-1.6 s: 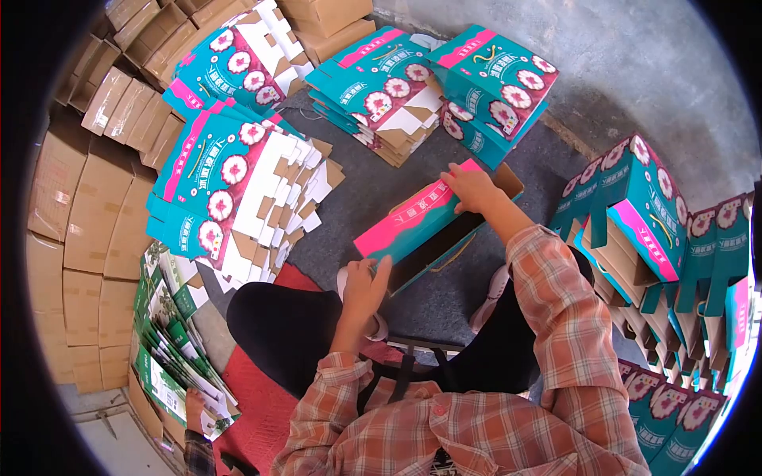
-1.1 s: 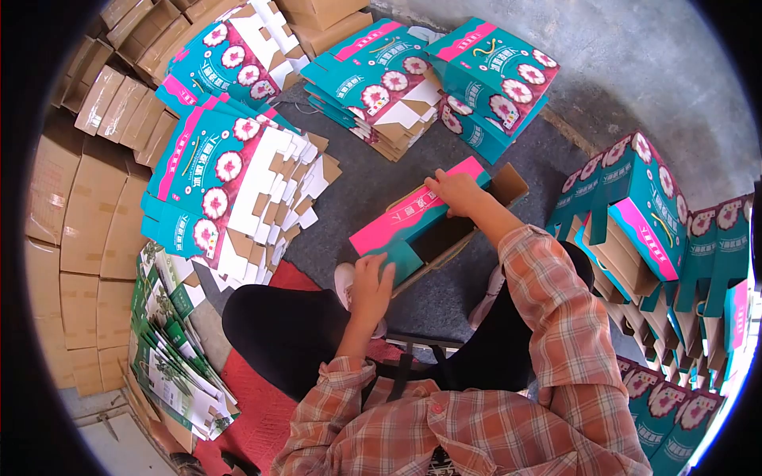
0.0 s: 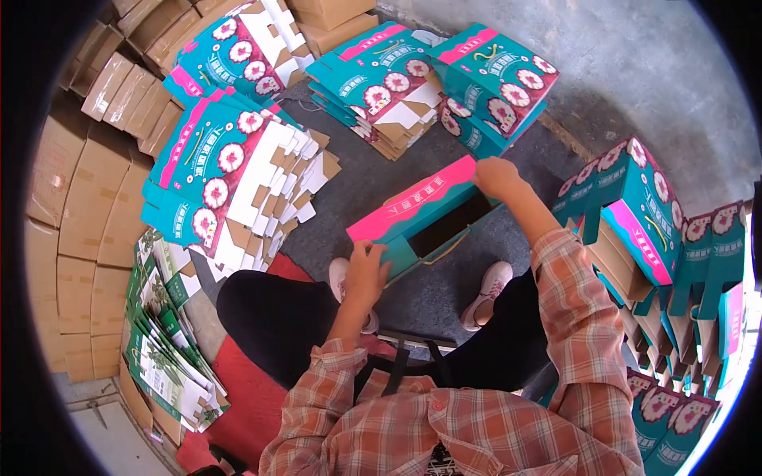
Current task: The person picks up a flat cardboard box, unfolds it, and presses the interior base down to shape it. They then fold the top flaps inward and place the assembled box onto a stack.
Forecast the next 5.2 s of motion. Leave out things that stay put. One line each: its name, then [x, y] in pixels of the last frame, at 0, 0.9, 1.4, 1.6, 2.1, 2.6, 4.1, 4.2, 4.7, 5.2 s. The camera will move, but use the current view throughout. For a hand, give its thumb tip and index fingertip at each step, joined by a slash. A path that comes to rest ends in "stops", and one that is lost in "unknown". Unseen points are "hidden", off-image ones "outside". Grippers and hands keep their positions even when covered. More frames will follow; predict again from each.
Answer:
left hand: [390, 262]/[384, 245] [360, 254]/[359, 252] [350, 244]/[352, 244] [359, 241]/[370, 250] [360, 246]/[368, 255] [372, 250]/[379, 261] [354, 255]/[357, 260] [369, 272]/[369, 260] [392, 276]/[374, 252] [388, 275]/[375, 261]
right hand: [479, 177]/[484, 177] [488, 175]/[491, 171] [488, 160]/[482, 166] [489, 157]/[484, 161] [491, 158]/[489, 164] [493, 160]/[489, 166] [444, 208]/[437, 182] [440, 206]/[438, 181] [485, 142]/[495, 136] [478, 217]/[486, 201]

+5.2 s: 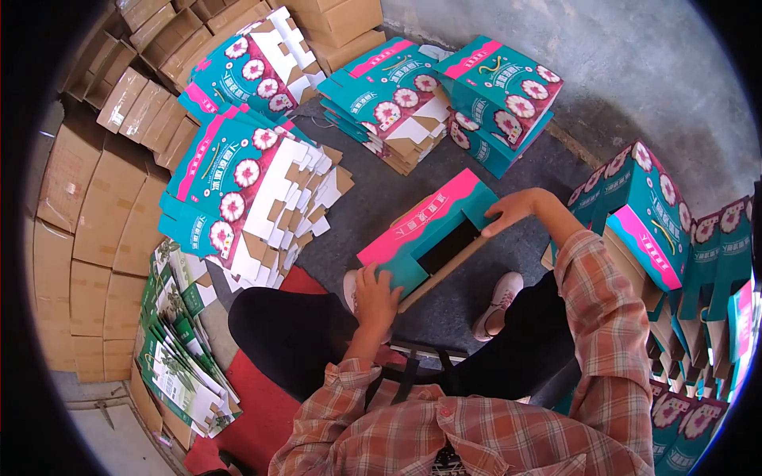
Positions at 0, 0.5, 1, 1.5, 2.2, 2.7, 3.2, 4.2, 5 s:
teal and pink cardboard gift box: [433, 236] [438, 235] [433, 237] [443, 205] [666, 209] [670, 209] [679, 209] stops
teal and pink cardboard gift box: [235, 193] [235, 193] [235, 193] [235, 193] [235, 193] [235, 193] [235, 193] [240, 198] [265, 135]
left hand: [399, 286]/[386, 272] [384, 289]/[387, 268] [388, 260]/[381, 262] [401, 258]/[392, 252] [635, 215]/[634, 177] [638, 219]/[640, 180] [275, 179]/[269, 168] [231, 259]/[240, 267] [216, 201]/[229, 190]
right hand: [484, 228]/[493, 212] [490, 222]/[495, 199] [475, 205]/[487, 191] [504, 176]/[517, 149] [681, 290]/[693, 294] [691, 279]/[692, 279] [626, 305]/[626, 296] [533, 239]/[534, 224] [545, 250]/[547, 236]

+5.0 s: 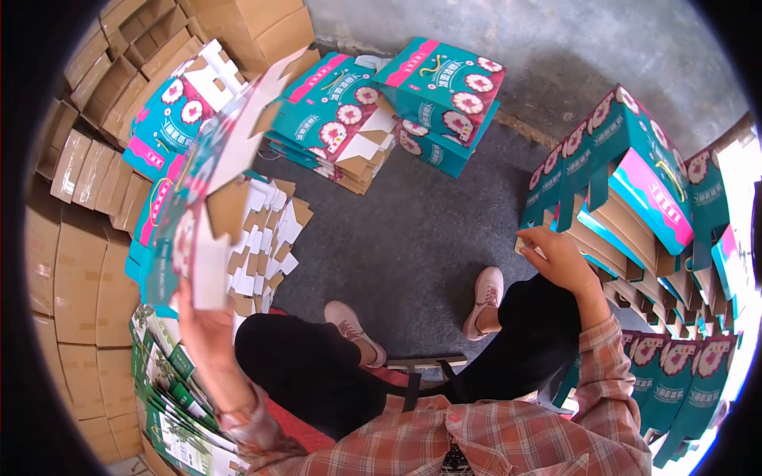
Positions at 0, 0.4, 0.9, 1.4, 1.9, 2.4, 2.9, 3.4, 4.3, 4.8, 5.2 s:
teal and pink cardboard gift box: [214, 184] [408, 217] [457, 258] [449, 241] [446, 255] [442, 253] [443, 247] [437, 250] [396, 257] stops
left hand: [181, 276]/[191, 260] [397, 313]/[402, 292] [430, 345]/[431, 340] [457, 261]/[457, 224] [421, 339]/[437, 303] [448, 345]/[447, 305] [454, 333]/[442, 312] [476, 326]/[466, 298] [391, 311]/[358, 290] [410, 315]/[390, 287] [410, 316]/[392, 288]
right hand: [524, 250]/[524, 234] [514, 183]/[480, 187] [488, 223]/[473, 231] [479, 219]/[470, 228] [492, 193]/[489, 202] [486, 190]/[488, 194] [485, 193]/[486, 196] [490, 200]/[484, 206] [458, 229]/[454, 193] [458, 256]/[437, 227] [457, 255]/[440, 233]

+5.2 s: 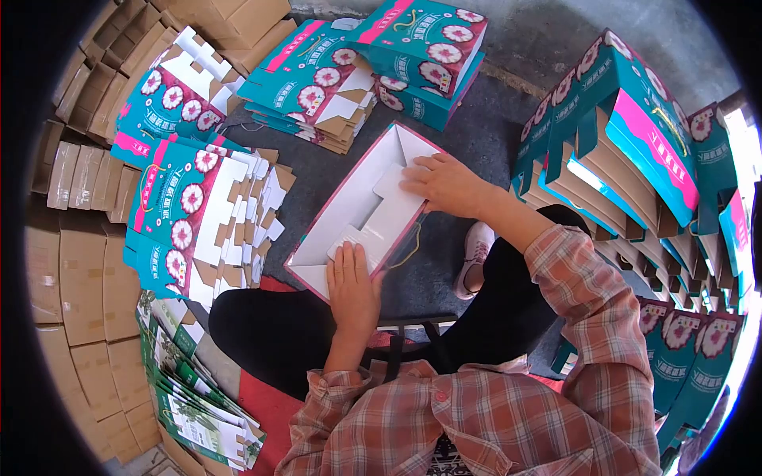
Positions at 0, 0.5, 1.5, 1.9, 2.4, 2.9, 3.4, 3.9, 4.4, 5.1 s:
teal and pink cardboard gift box: [367, 214] [368, 215] [368, 181] [386, 204] [414, 219] [414, 228] [411, 229] [408, 231] [414, 226] [428, 215]
left hand: [379, 272]/[357, 243] [378, 274]/[357, 245] [306, 255]/[307, 230] [306, 259]/[307, 245] [346, 249]/[330, 234] [377, 260]/[361, 250] [341, 261]/[338, 253] [347, 257]/[346, 251] [364, 249]/[330, 215] [368, 250]/[331, 208]
right hand: [428, 206]/[406, 183] [425, 213]/[409, 183] [476, 119]/[460, 146] [473, 160]/[461, 172] [473, 177]/[474, 179] [450, 168]/[462, 176] [459, 189]/[464, 162] [461, 213]/[442, 172] [464, 208]/[453, 168] [477, 190]/[484, 196]

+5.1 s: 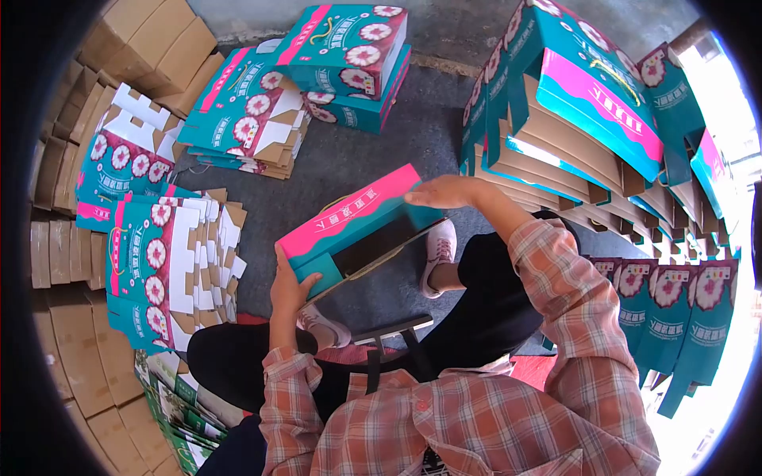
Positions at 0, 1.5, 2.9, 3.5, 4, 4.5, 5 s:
teal and pink cardboard gift box: [360, 232] [350, 118] [624, 68] [617, 49] stops
left hand: [317, 275]/[273, 241] [293, 238]/[271, 221] [571, 48]/[566, 34] [366, 191]/[357, 163] [222, 299]/[215, 307] [184, 302]/[194, 300] [184, 341]/[188, 347]
right hand: [406, 194]/[420, 196] [467, 145]/[506, 73] [661, 190]/[683, 180] [522, 210]/[527, 191] [476, 206]/[481, 184] [442, 199]/[447, 179] [429, 196]/[435, 178]

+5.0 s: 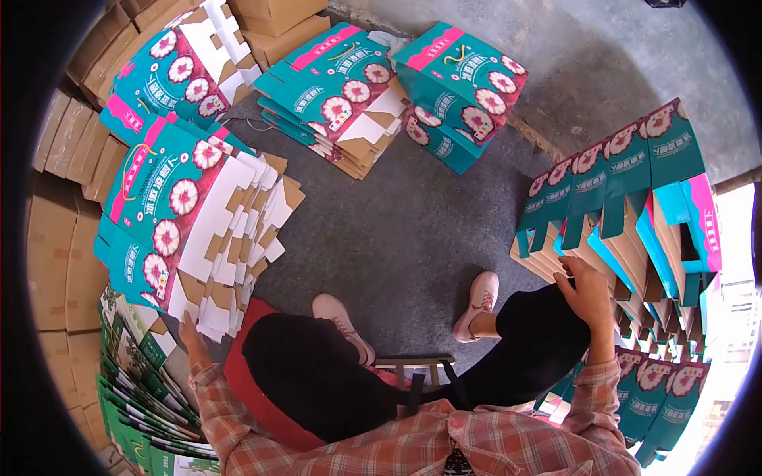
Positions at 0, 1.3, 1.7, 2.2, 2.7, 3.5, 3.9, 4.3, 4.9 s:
teal and pink cardboard gift box: [174, 219] [387, 199] [470, 263] [481, 270] [483, 260] [486, 261] [482, 254] [488, 249] [459, 253]
left hand: [181, 306]/[181, 313] [392, 321]/[392, 304] [477, 380]/[493, 399] [494, 292]/[490, 253] [464, 342]/[483, 311] [487, 351]/[488, 305] [483, 328]/[483, 292] [473, 352]/[468, 331] [423, 312]/[428, 292]
right hand: [559, 272]/[564, 258] [506, 209]/[469, 220] [525, 230]/[506, 225] [527, 242]/[508, 239] [541, 195]/[533, 202] [530, 181]/[531, 161] [522, 184]/[524, 167] [526, 193]/[527, 178] [530, 225]/[519, 206]

